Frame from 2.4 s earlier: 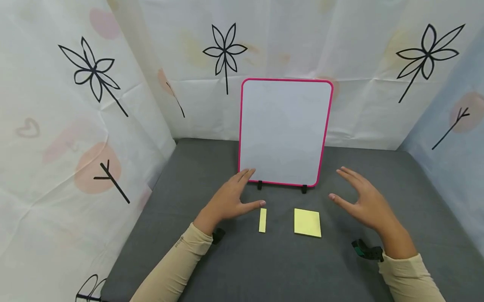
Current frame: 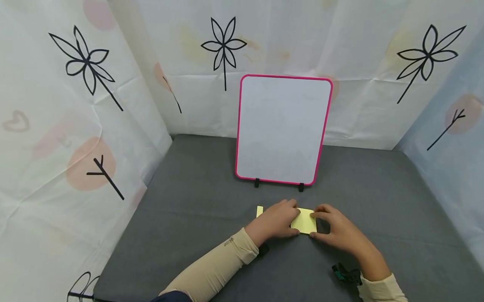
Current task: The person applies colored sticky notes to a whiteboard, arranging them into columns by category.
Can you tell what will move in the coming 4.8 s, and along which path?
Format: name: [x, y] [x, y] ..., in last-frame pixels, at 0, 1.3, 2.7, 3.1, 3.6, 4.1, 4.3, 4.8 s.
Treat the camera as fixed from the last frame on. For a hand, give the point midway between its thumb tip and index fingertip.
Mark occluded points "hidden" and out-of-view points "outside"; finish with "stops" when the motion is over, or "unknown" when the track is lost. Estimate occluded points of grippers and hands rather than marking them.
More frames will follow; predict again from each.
yellow square sticky note: [304, 221] [304, 218] [306, 211] [306, 209] [306, 208] [306, 208] stops
right hand: [310, 227] [310, 231] [311, 212] [312, 211] [312, 210] [314, 208] [314, 206] [316, 205]

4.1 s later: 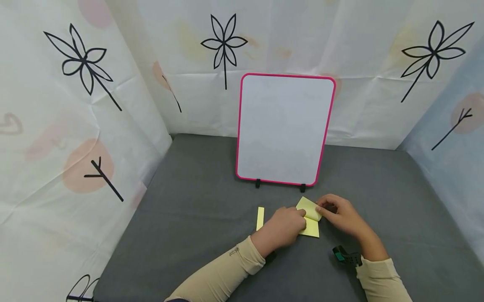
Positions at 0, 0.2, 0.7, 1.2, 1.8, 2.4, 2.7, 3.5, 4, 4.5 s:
yellow square sticky note: [309, 209] [308, 208] [310, 206] [311, 204] [325, 192] [328, 184] [326, 178] [317, 163] [316, 149] [306, 135]
right hand: [316, 209] [316, 207] [319, 206] [323, 204] [337, 195] [340, 188] [337, 184] [330, 169] [329, 156] [318, 143]

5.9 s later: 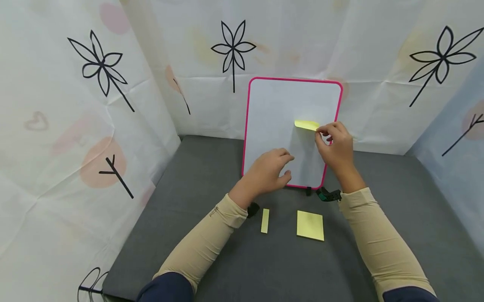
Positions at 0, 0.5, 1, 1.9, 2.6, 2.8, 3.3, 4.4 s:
left hand: [292, 165] [295, 143] [297, 138] unknown
right hand: [318, 132] [314, 137] [313, 141] [306, 144] [299, 131] [299, 131] [302, 133] [318, 136]

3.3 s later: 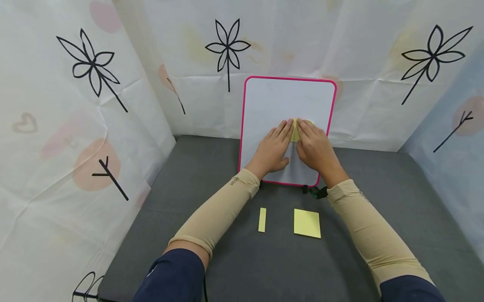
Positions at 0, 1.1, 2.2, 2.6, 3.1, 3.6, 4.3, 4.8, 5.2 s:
left hand: [291, 142] [291, 142] [302, 211] [301, 222] [300, 228] [301, 229] [300, 225] [307, 219] [308, 221]
right hand: [298, 131] [314, 135] [313, 211] [312, 221] [310, 229] [310, 230] [312, 229] [312, 222] [313, 217]

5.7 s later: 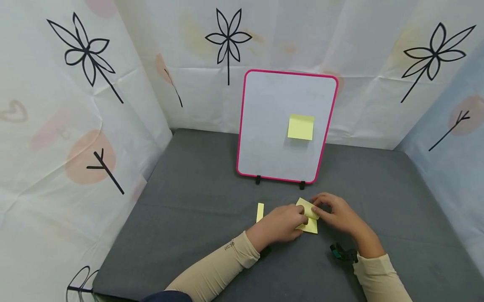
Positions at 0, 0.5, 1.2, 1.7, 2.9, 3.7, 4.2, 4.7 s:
yellow square sticky note: [307, 209] [307, 208] [308, 206] [310, 202] [318, 170] [302, 150] stops
right hand: [312, 210] [312, 210] [315, 207] [320, 204] [331, 178] [314, 159] stops

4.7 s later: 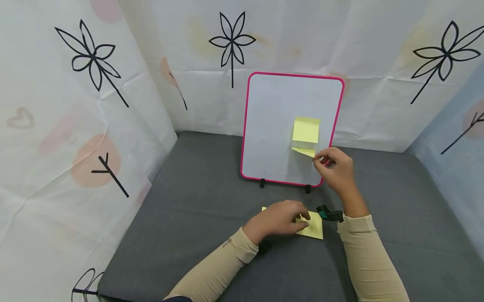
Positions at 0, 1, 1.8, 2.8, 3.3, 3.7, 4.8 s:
left hand: [308, 224] [296, 163] [293, 168] [293, 170] [292, 171] [293, 171] [285, 180]
right hand: [316, 160] [313, 164] [306, 170] [298, 163] [303, 165] [312, 167] [295, 183]

